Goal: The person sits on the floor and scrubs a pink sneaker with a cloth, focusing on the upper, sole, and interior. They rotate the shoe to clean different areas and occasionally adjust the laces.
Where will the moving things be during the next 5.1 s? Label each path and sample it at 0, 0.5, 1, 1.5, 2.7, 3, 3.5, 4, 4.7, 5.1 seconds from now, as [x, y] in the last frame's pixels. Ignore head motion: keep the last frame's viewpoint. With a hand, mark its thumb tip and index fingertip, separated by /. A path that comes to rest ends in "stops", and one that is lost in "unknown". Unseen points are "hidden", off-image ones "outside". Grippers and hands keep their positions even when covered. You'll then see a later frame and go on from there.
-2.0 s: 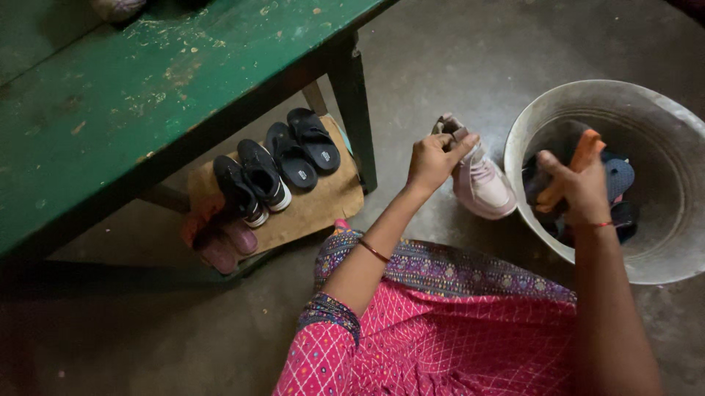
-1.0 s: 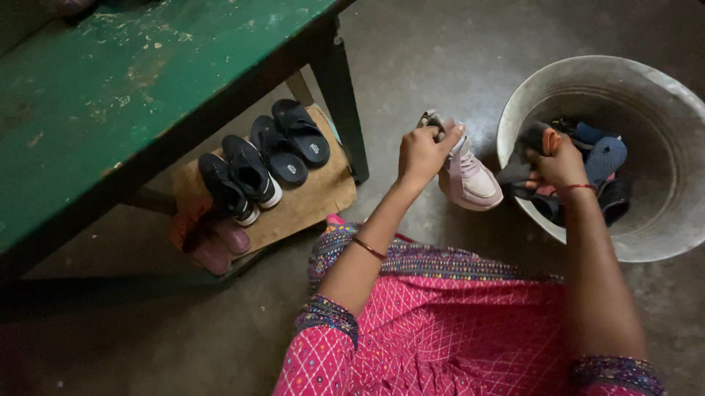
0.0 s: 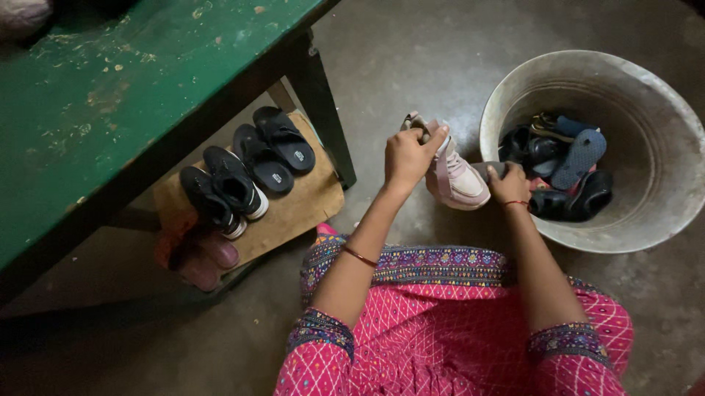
pink sneaker: [451, 167] [451, 166] [450, 166] [452, 163] [469, 159] [463, 165] [465, 162] [467, 162] [465, 166] [463, 172]
grey and orange cloth: [492, 173] [497, 171] [498, 172] [513, 189] [513, 189] [513, 189] [513, 189] [513, 189] [513, 189] hidden
left hand: [446, 127]/[425, 146] [445, 127]/[426, 145] [445, 126]/[424, 147] [446, 125]/[425, 145] [447, 164]/[454, 142] [442, 163]/[449, 141] [449, 157]/[452, 134] [451, 160]/[455, 137] [445, 152]/[456, 136] [448, 157]/[461, 142]
right hand: [487, 165]/[510, 157] [495, 174]/[509, 160] [476, 171]/[516, 154] [520, 131]/[520, 128] [556, 133]/[541, 138] [522, 173]/[514, 167] [536, 142]/[538, 134] [517, 143]/[514, 116] [511, 166]/[501, 152] [480, 165]/[477, 154]

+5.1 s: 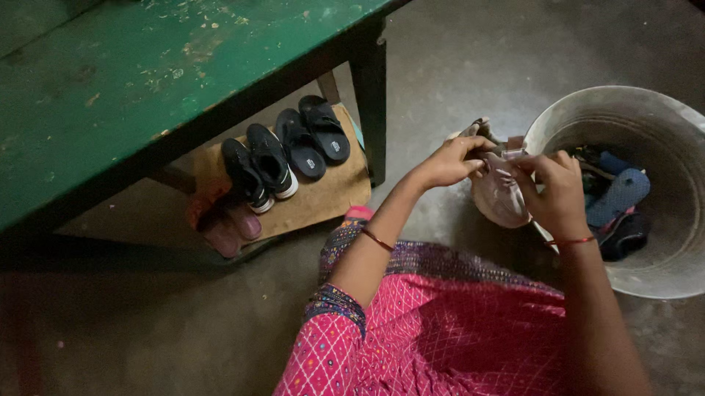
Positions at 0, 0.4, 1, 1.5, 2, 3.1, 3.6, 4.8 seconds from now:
pink sneaker: [497, 179] [497, 181] [499, 183] [497, 187] [492, 182] [498, 165] [513, 151] [513, 149]
left hand: [483, 163]/[498, 151] [483, 164]/[498, 151] [486, 169]/[500, 154] [488, 174]/[500, 164] [487, 168]/[497, 157] [487, 156]/[494, 147] [486, 127]/[496, 147] [477, 131]/[482, 131]
right hand: [516, 174]/[515, 163] [517, 172]/[512, 163] [518, 175]/[512, 168] [516, 180]/[506, 171] [504, 180]/[504, 163] [509, 168]/[507, 155] [471, 179]/[487, 161] [487, 190]/[481, 176]

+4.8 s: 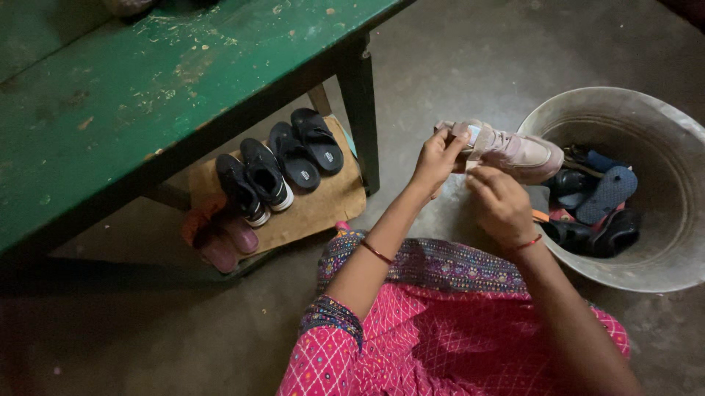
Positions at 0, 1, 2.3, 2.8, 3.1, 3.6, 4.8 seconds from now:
pink sneaker: [501, 151] [523, 142] [493, 194] [500, 192] [501, 166] [499, 179] [472, 205]
left hand: [466, 135]/[471, 135] [488, 170]/[483, 169] [485, 163]/[480, 171] [493, 159]/[481, 159] [484, 163]/[464, 173] [487, 171]/[474, 176] [485, 191]/[484, 186]
right hand: [478, 192]/[471, 178] [524, 177]/[531, 172] [530, 161]/[530, 159] [530, 158]/[530, 156] [528, 175]/[526, 171] [516, 169]/[516, 166] [488, 209]/[488, 181]

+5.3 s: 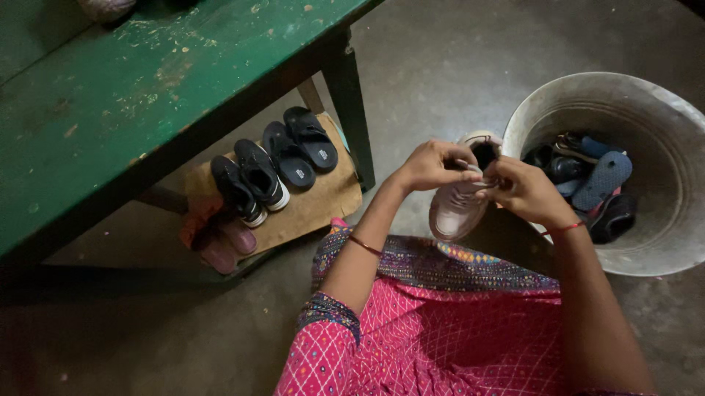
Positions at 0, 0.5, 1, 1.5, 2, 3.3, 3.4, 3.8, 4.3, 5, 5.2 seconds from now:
pink sneaker: [465, 189] [463, 199] [466, 200] [449, 144] [446, 135] [480, 129] [476, 124] [458, 115] [458, 107] [447, 116] [468, 131]
grey and orange cloth: hidden hidden [508, 196] [510, 183] [532, 172] [544, 141] [552, 138] [533, 148] [453, 195] [490, 157] [538, 137]
left hand: [476, 178]/[473, 167] [472, 182]/[465, 171] [475, 193]/[467, 179] [440, 124]/[425, 130] [427, 118]/[420, 124] [451, 126]/[458, 119] [445, 125]/[452, 118] [431, 124]/[434, 115] [432, 131]/[432, 124] [421, 129]/[422, 124] [440, 138]/[442, 132]
right hand: [478, 198]/[485, 183] [474, 199]/[484, 172] [489, 185]/[495, 167] [500, 198]/[513, 172] [531, 181]/[539, 167] [539, 133]/[566, 111] [544, 134]/[581, 112] [508, 159]/[540, 135] [467, 201]/[457, 186] [491, 179]/[507, 138] [513, 154]/[564, 124]

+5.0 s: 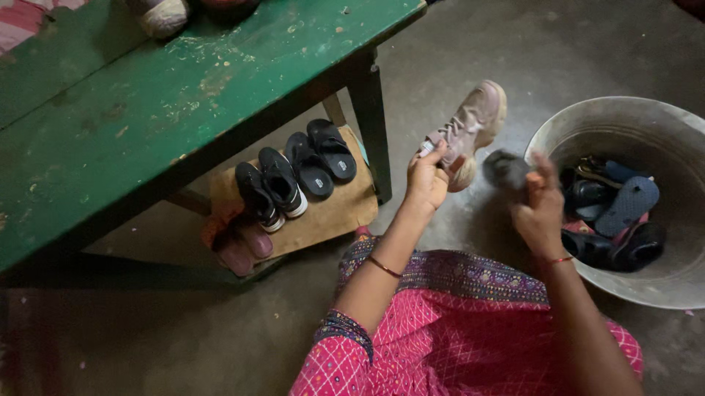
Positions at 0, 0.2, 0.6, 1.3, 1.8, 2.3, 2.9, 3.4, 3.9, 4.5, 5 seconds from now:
pink sneaker: [468, 132] [488, 148] [495, 138] [494, 143] [476, 183] [472, 182] [479, 167] [482, 159] [506, 134] [469, 131] [479, 139]
grey and orange cloth: [510, 174] [559, 156] [492, 166] [564, 164] [533, 180] [526, 190] [544, 170] [548, 168] [570, 165] [497, 186] [568, 170]
left hand: [442, 144]/[443, 139] [461, 153]/[462, 148] [467, 151]/[469, 150] [460, 143]/[464, 139] [482, 151]/[462, 155] [469, 142]/[452, 159] [467, 141]/[459, 154] [473, 165]/[462, 159] [472, 147]/[446, 118] [485, 156]/[461, 126] [487, 160]/[477, 142]
right hand: [510, 195]/[528, 156] [533, 172]/[586, 145] [495, 190]/[496, 157] [555, 168]/[581, 137] [520, 183]/[529, 161] [505, 202]/[503, 173] [515, 191]/[527, 159] [517, 189]/[541, 154] [538, 175]/[550, 144] [473, 199]/[496, 178] [546, 172]/[592, 150]

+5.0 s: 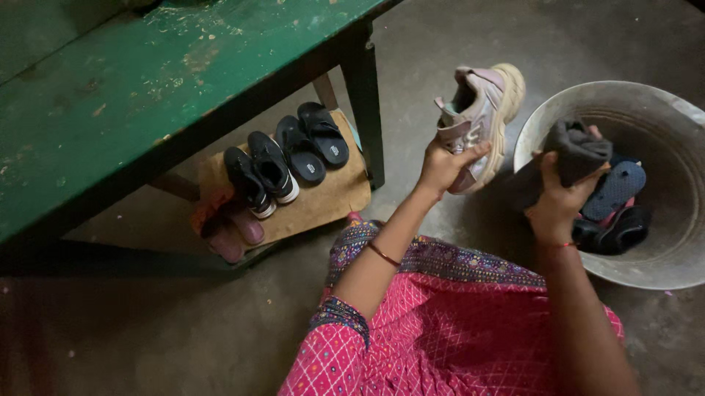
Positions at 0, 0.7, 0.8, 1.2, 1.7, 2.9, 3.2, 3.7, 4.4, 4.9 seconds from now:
pink sneaker: [478, 125] [446, 118] [449, 118] [469, 124] [485, 131] [486, 135] [496, 138] [494, 140] [511, 153] [508, 153]
grey and orange cloth: [567, 157] [468, 188] [466, 191] [490, 179] [551, 156] [501, 176] [512, 176] [522, 161] [572, 156] [577, 146]
left hand: [486, 146]/[475, 128] [457, 127]/[436, 120] [457, 127]/[435, 121] [476, 134]/[460, 126] [486, 145]/[469, 128] [483, 137]/[479, 132] [494, 148]/[480, 128] [490, 145]/[479, 129] [500, 157]/[495, 140] [501, 161]/[489, 134]
right hand: [545, 159]/[592, 136] [468, 203]/[456, 182] [468, 208]/[454, 188] [500, 186]/[490, 166] [551, 153]/[562, 134] [509, 186]/[506, 165] [513, 177]/[507, 161] [532, 161]/[527, 148] [568, 148]/[589, 132] [558, 150]/[589, 129]

